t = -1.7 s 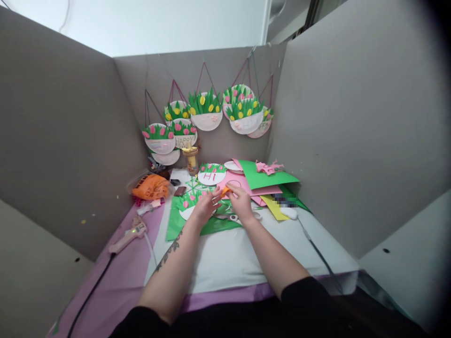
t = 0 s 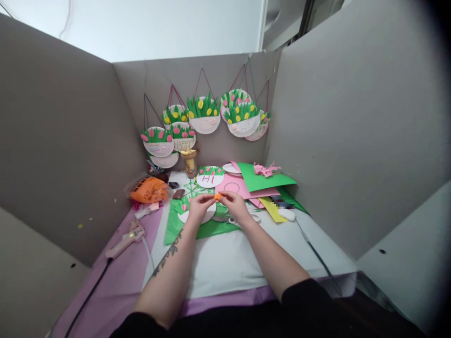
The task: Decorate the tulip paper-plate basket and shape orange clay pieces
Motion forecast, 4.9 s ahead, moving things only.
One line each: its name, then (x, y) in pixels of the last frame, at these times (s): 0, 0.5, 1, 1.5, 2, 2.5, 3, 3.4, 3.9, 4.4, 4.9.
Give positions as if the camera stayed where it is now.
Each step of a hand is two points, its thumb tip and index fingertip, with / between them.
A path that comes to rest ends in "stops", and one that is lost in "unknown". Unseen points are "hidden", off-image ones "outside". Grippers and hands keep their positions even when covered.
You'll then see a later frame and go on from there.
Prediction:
small lump of orange clay: (218, 197) (217, 199) (213, 194) (216, 198) (217, 198) (204, 202) hidden hidden hidden (199, 204) (240, 196)
left hand: (216, 200)/(214, 196) (218, 200)/(217, 197) (207, 193)/(211, 190) (216, 199)/(217, 196) (213, 197)/(212, 191) (203, 193)/(203, 190) (193, 192)/(215, 194) (188, 192)/(212, 189) (188, 192)/(196, 192) (190, 189)/(200, 201) (189, 190)/(215, 188)
right hand: (218, 198)/(218, 193) (219, 198)/(219, 198) (220, 196)/(220, 192) (217, 200)/(218, 191) (219, 199)/(218, 199) (210, 206)/(213, 190) (222, 196)/(218, 196) (238, 186)/(231, 199) (203, 226)/(193, 203) (236, 190)/(214, 185) (248, 184)/(236, 192)

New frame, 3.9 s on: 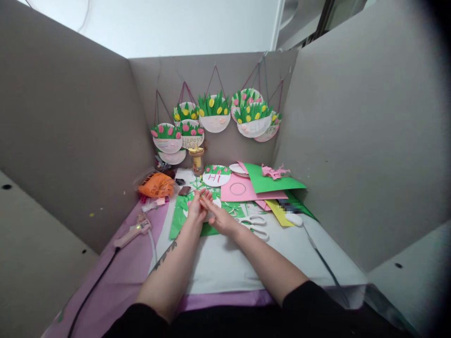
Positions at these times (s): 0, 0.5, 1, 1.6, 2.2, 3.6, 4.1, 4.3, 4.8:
small lump of orange clay: hidden (206, 201) (247, 196) (221, 194) hidden hidden (204, 202) (219, 196) (242, 199)
left hand: (195, 189)/(203, 190) (198, 186)/(207, 198) (196, 187)/(222, 186) (196, 189)/(216, 185) (191, 187)/(200, 194) (200, 189)/(211, 190) (198, 187)/(204, 196) (193, 188)/(214, 188) (201, 189)/(225, 189)
right hand: (210, 223)/(200, 200) (244, 190)/(222, 183) (256, 185)/(243, 192) (226, 208)/(217, 191) (222, 207)/(215, 204) (208, 229)/(205, 199) (224, 204)/(217, 204) (230, 199)/(224, 192) (244, 188)/(235, 199)

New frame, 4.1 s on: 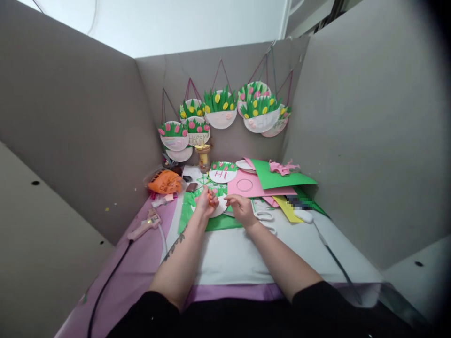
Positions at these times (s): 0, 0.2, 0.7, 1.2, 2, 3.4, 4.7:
small lump of orange clay: (211, 197) (226, 191) (250, 194) (247, 194) hidden hidden (221, 189)
left hand: (205, 183)/(211, 192) (200, 183)/(221, 183) (208, 184)/(232, 185) (205, 184)/(227, 182) (201, 182)/(209, 191) (211, 185)/(222, 186) (222, 192)/(217, 182)
right hand: (232, 199)/(224, 199) (237, 194)/(231, 187) (251, 184)/(242, 194) (254, 183)/(241, 192) (236, 194)/(223, 191) (245, 183)/(243, 198) (265, 182)/(237, 175)

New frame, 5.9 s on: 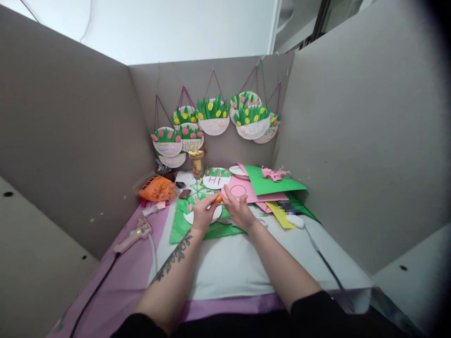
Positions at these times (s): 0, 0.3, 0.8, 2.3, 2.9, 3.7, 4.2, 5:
small lump of orange clay: (218, 199) (217, 198) (209, 194) (220, 199) (221, 203) (237, 197) (227, 200) (221, 205)
left hand: (219, 203)/(219, 195) (217, 201)/(218, 195) (211, 196)/(209, 190) (217, 204)/(220, 195) (214, 197)/(214, 191) (192, 191)/(213, 185) (188, 193)/(206, 184) (184, 193)/(205, 184)
right hand: (246, 194)/(221, 186) (241, 197)/(218, 189) (240, 200)/(222, 189) (250, 191)/(218, 192) (219, 209)/(218, 191) (238, 193)/(234, 186) (224, 201)/(222, 192) (219, 209)/(217, 194)

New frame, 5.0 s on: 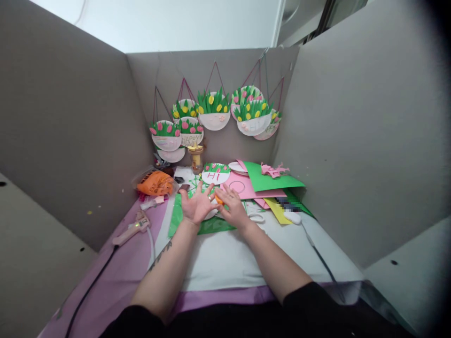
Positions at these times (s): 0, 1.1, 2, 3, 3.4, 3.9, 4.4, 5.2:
small lump of orange clay: (219, 200) (224, 198) (230, 194) (213, 193) (225, 197) (220, 193) (222, 198) (215, 193)
left hand: (183, 187)/(203, 179) (183, 187)/(207, 179) (216, 197)/(214, 182) (218, 198)/(217, 188) (218, 201)/(226, 192) (215, 198)/(217, 186) (223, 201)/(219, 185) (218, 198)/(207, 181)
right hand: (218, 204)/(216, 190) (223, 198)/(220, 188) (231, 198)/(226, 182) (258, 183)/(231, 177) (239, 188)/(217, 184) (244, 186)/(217, 187) (243, 184)/(224, 185) (264, 183)/(234, 174)

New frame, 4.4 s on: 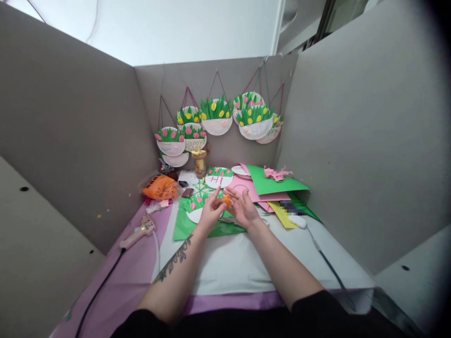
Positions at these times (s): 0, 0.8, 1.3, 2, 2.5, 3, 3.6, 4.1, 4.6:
small lump of orange clay: (226, 201) (220, 196) (231, 204) (238, 207) (218, 195) (224, 196) (243, 197) (210, 199) (227, 198)
left hand: (227, 204)/(223, 189) (223, 201)/(211, 185) (231, 211)/(229, 199) (232, 208)/(238, 200) (219, 200)/(216, 189) (220, 196)/(221, 188) (202, 190)/(221, 188) (206, 193)/(210, 191) (208, 192)/(221, 188)
right hand: (246, 187)/(228, 188) (267, 185)/(237, 177) (256, 202)/(234, 179) (234, 207)/(228, 182) (235, 221)/(240, 179) (222, 209)/(228, 185) (247, 187)/(239, 192) (220, 212)/(215, 197) (227, 201)/(224, 193)

